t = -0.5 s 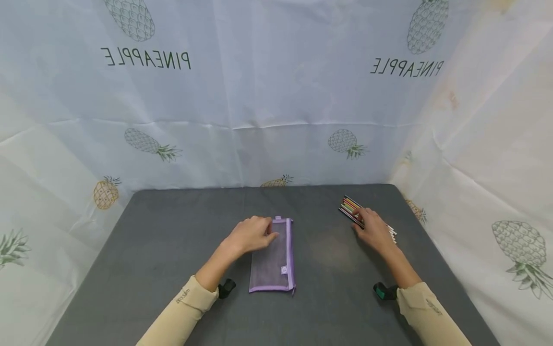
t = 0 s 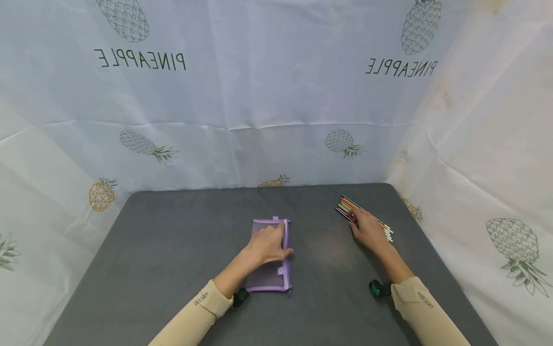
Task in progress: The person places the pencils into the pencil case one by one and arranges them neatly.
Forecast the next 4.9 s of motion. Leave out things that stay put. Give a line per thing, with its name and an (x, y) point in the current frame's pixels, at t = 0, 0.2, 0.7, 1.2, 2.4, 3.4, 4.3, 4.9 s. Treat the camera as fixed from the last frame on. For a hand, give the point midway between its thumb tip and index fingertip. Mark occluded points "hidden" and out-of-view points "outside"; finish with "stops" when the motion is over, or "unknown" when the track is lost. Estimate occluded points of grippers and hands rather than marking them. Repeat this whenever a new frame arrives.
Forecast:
purple mesh pencil case: (269, 255) (267, 255) (268, 250) (266, 248) (271, 242) (276, 238) stops
dark striped pencil: (359, 228) (359, 228) (357, 228) (353, 230) (302, 216) hidden hidden hidden
left hand: (287, 243) (282, 246) (283, 244) (279, 241) (280, 231) (278, 223) stops
right hand: (351, 221) (350, 221) (349, 221) (344, 217) (305, 203) (317, 211) (359, 221) (355, 224)

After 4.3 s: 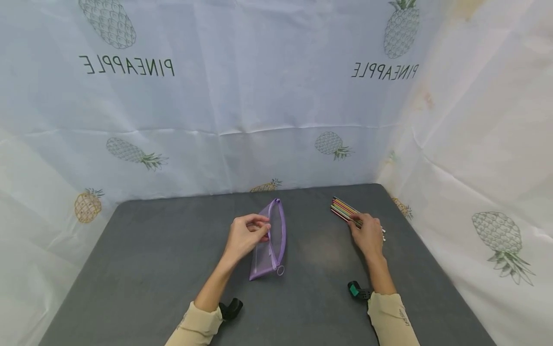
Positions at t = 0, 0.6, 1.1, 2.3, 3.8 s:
red pencil: (355, 226) (354, 228) (352, 230) (322, 208) (282, 217)
right hand: (351, 222) (347, 225) (345, 224) (318, 200) (285, 205)

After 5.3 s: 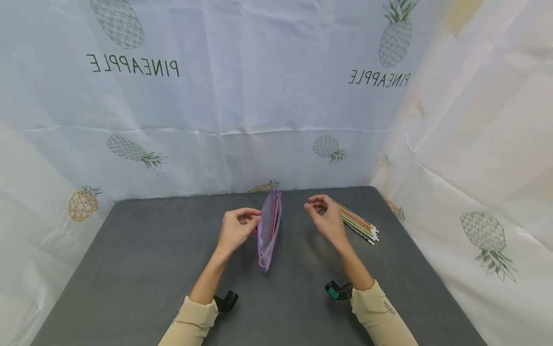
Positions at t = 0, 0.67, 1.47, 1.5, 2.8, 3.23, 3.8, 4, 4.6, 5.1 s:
purple mesh pencil case: (269, 230) (266, 236) (261, 239) stops
black pencil: (351, 227) (351, 227) (351, 227) (351, 227) (349, 228) (341, 224) (326, 216) (320, 212) (296, 209) (280, 215)
right hand: (307, 206) (317, 209) (338, 218) (339, 218) (341, 222) (336, 217) (321, 204) (315, 200) (295, 196) (282, 202)

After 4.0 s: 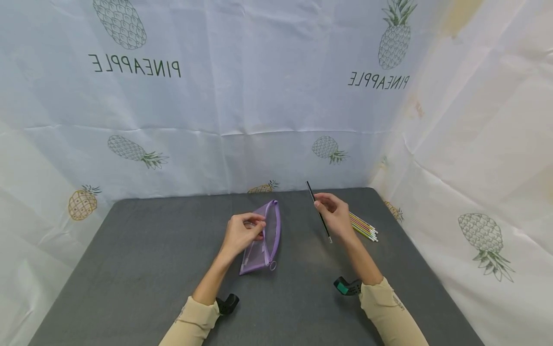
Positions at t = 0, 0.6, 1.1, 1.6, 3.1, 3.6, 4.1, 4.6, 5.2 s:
black pencil: (320, 212) (296, 209) (280, 215) hidden hidden hidden hidden hidden hidden
yellow striped pencil: (351, 224) (351, 224) (351, 224) (351, 224) (349, 226) (348, 226) (337, 217) (320, 208) (305, 199)
right hand: (315, 200) (295, 196) (282, 202) (279, 216) (340, 220) (341, 220) (330, 208) (315, 197) (304, 188)

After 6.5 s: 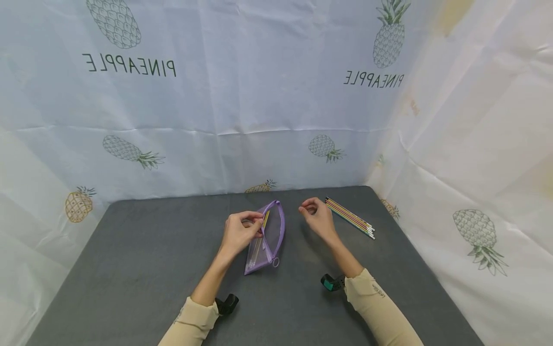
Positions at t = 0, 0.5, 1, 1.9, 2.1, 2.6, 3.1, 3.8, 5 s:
green pencil: (350, 222) (350, 222) (350, 222) (349, 224) (348, 224) (336, 214) (327, 214) (310, 203) (276, 222)
right hand: (301, 209) (328, 212) (340, 215) (343, 218) (340, 215) (327, 205) (317, 200) (309, 191) (278, 214)

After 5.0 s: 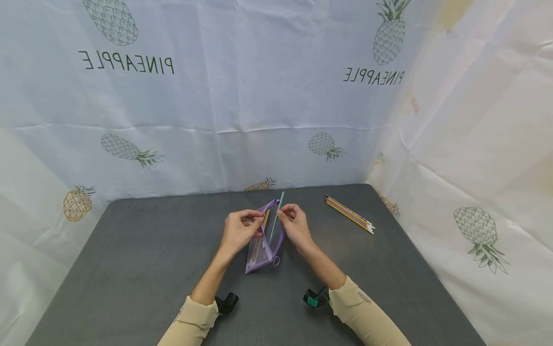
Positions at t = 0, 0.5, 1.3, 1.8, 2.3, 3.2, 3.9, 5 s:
yellow striped pencil: (349, 217) (349, 217) (349, 217) (349, 217) (349, 218) (348, 219) (345, 221) (319, 203)
right hand: (278, 213) (292, 211) (342, 212) (343, 213) (342, 213) (340, 213) (338, 213) (315, 194)

